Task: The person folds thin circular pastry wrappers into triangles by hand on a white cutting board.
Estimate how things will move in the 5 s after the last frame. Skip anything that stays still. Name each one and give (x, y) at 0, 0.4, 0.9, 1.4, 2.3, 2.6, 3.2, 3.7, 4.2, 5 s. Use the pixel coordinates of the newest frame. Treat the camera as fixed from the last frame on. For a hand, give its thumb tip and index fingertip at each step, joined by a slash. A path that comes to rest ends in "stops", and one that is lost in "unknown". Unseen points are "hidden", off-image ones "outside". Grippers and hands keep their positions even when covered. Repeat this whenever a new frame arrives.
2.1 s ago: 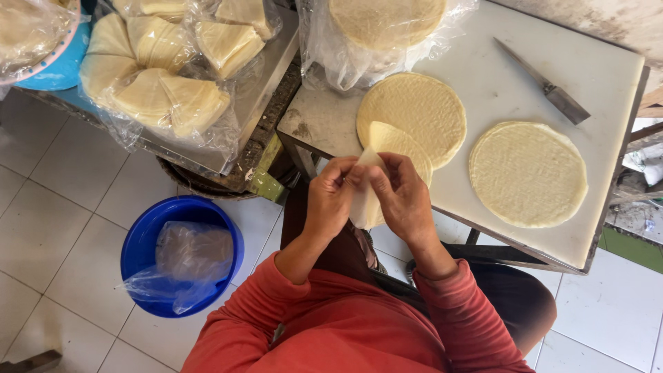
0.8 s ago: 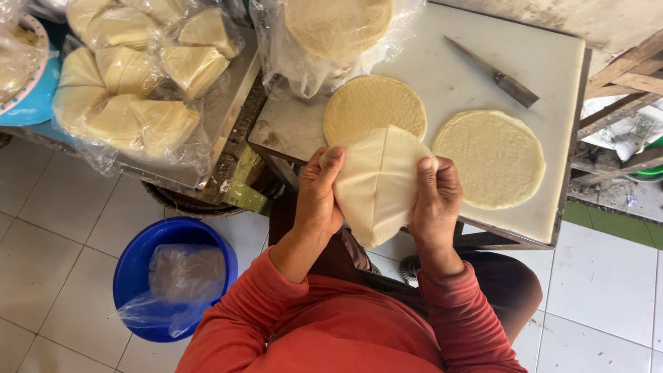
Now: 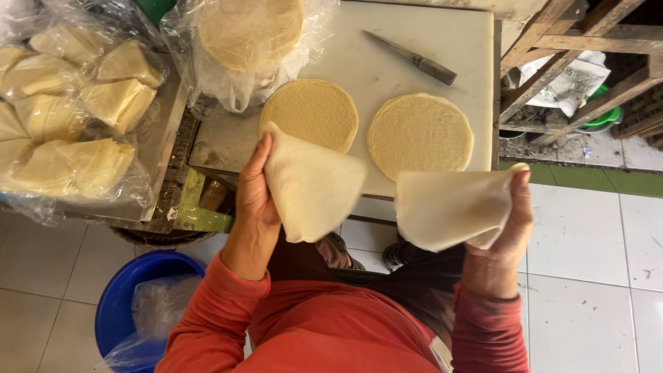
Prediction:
thin round pastry wrapper: (454, 207) (509, 141) (436, 133) (420, 139) (425, 144) (426, 144) (436, 140) hidden hidden hidden
thin round pastry wrapper: (311, 184) (262, 194) (242, 200) (246, 205) (259, 209) (269, 212) (388, 201) (429, 163) (427, 146) (427, 140)
left hand: (265, 138)/(290, 130) (234, 156)/(243, 148) (206, 180)/(212, 176) (210, 179)/(218, 175) (228, 179)/(234, 180) (244, 180)/(250, 175) (382, 170)/(385, 173) (399, 121)/(397, 119) (385, 126)/(389, 107) (400, 139)/(404, 115)
right hand: (529, 172)/(498, 172) (508, 118)/(510, 124) (389, 125)/(396, 131) (403, 124)/(407, 125) (476, 151)/(480, 156) (477, 146)/(482, 152) (424, 194)/(417, 184) (470, 138)/(472, 132) (462, 140)/(470, 122) (456, 144)/(470, 126)

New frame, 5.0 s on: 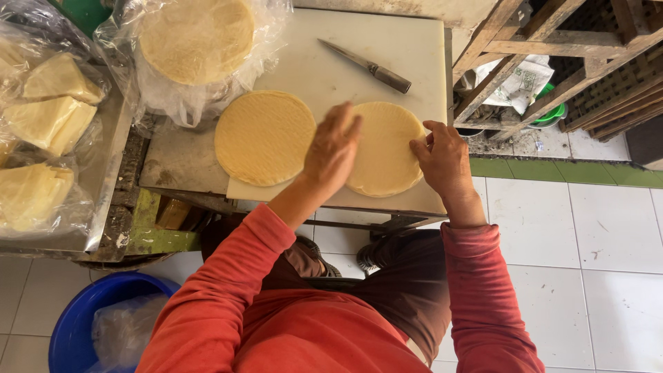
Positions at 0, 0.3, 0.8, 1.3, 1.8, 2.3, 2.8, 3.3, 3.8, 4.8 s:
thin round pastry wrapper: hidden hidden hidden hidden hidden hidden hidden (276, 172) (279, 169) (289, 157)
stack of round pastry wrappers: (265, 138) (265, 138) (265, 138) (277, 124) (263, 152) (261, 176) (267, 176) (270, 177) (274, 173) (263, 166)
left hand: (357, 139)/(359, 115) (385, 166)/(383, 132) (390, 171)/(385, 134) (243, 125)/(224, 101) (242, 162)/(238, 150) (244, 208)/(247, 196) (253, 213)/(258, 207) (263, 212)/(269, 208) (259, 200)/(255, 189) (234, 162)/(240, 165)
right hand: (414, 141)/(427, 123) (427, 144)/(435, 125) (400, 172)/(416, 140) (330, 171)/(336, 149) (295, 172)/(292, 155) (256, 232)/(249, 208) (262, 226)/(262, 205) (266, 217)/(266, 203) (271, 196)/(276, 192) (305, 124)/(307, 130)

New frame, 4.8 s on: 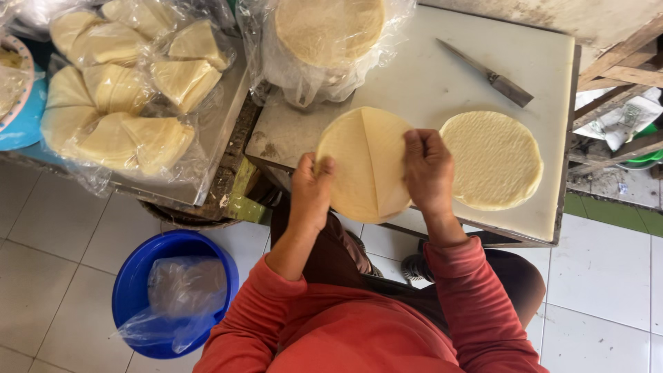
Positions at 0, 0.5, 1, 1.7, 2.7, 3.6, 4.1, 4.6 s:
thin round pastry wrapper: (387, 163) (556, 166) (492, 164) (490, 169) (496, 171) (493, 169) (494, 170) (503, 167)
left hand: (333, 157)/(333, 161) (321, 146)/(313, 144) (375, 159)/(366, 138) (443, 154)/(444, 142) (455, 143)/(457, 134) (438, 144)/(449, 128) (440, 142)/(449, 128) (491, 200)/(477, 157)
right hand: (411, 134)/(409, 140) (614, 129)/(590, 129) (453, 175)/(461, 168) (535, 185)/(544, 189) (537, 185)/(541, 189) (531, 177)/(542, 177) (530, 178)/(543, 177) (510, 193)/(523, 170)

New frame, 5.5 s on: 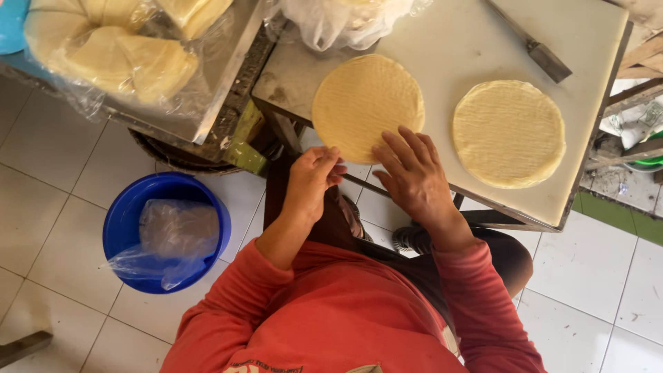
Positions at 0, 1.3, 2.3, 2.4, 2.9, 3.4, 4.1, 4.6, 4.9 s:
stack of round pastry wrappers: (368, 109) (369, 224) (396, 227) (379, 230) (390, 237) (379, 228) (396, 217) (411, 217) (415, 216)
left hand: (334, 150)/(337, 154) (308, 228)/(357, 207) (371, 262)/(385, 225) (375, 250)/(376, 200) (380, 258)/(390, 218) (374, 229)/(384, 195) (385, 242)/(386, 195) (403, 245)/(377, 212) (400, 249)/(376, 219)
right hand: (379, 173)/(379, 148) (415, 225)/(405, 204) (406, 224)/(417, 193) (388, 238)/(399, 208) (413, 212)/(415, 180) (394, 221)/(402, 197) (399, 243)/(406, 217) (404, 238)/(407, 206) (408, 235)/(413, 203)

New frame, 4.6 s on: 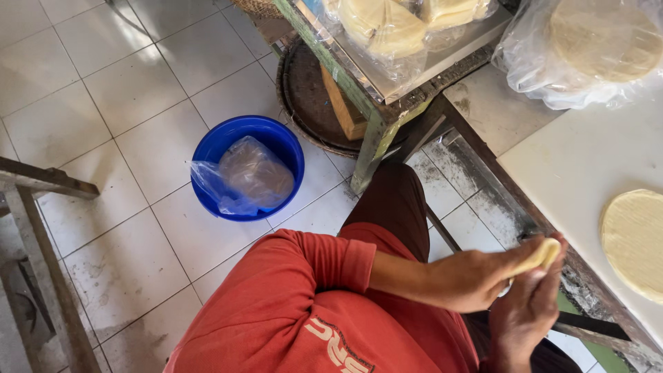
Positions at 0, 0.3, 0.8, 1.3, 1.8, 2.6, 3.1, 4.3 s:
stack of round pastry wrappers: (537, 259) (541, 261) (542, 257) (522, 248) (507, 253) (524, 235) (498, 254) (504, 281)
left hand: (523, 276)/(540, 228) (519, 278)/(543, 232) (514, 272)/(548, 233) (511, 269)/(539, 221) (499, 238)/(521, 216) (504, 245)/(542, 206) (490, 234)/(511, 197) (517, 237)/(527, 251)
right hand: (540, 268)/(553, 244) (541, 269)/(554, 246) (544, 246)/(560, 227) (525, 264)/(546, 236) (541, 254)/(541, 236) (543, 248)/(577, 223) (562, 250)/(571, 225) (545, 268)/(557, 263)

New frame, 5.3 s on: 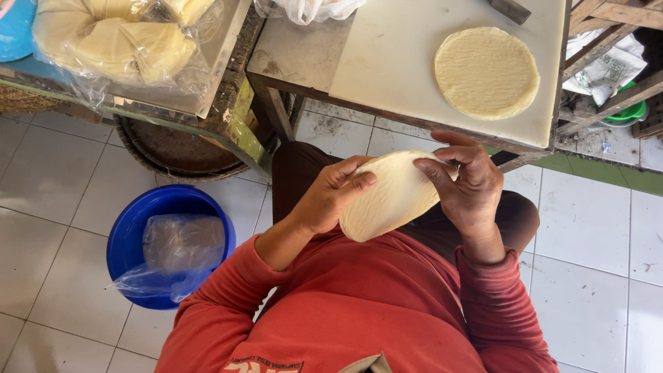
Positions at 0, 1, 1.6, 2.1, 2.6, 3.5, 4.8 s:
stack of round pastry wrappers: (392, 194) (386, 192) (383, 189) (383, 189) (384, 165) (382, 171) (323, 151)
thin round pastry wrapper: hidden hidden hidden (394, 184) (385, 191) (396, 183) (500, 195)
left hand: (372, 178)/(388, 167) (364, 175)/(379, 166) (361, 178)/(377, 170) (363, 180)/(374, 169) (368, 168)/(386, 174) (374, 172)/(383, 171) (288, 119)/(302, 109)
right hand: (417, 165)/(439, 155) (427, 158)/(444, 156) (421, 154)/(431, 145) (419, 161)/(429, 157) (381, 201)/(383, 190) (404, 159)/(402, 155) (560, 168)/(538, 159)

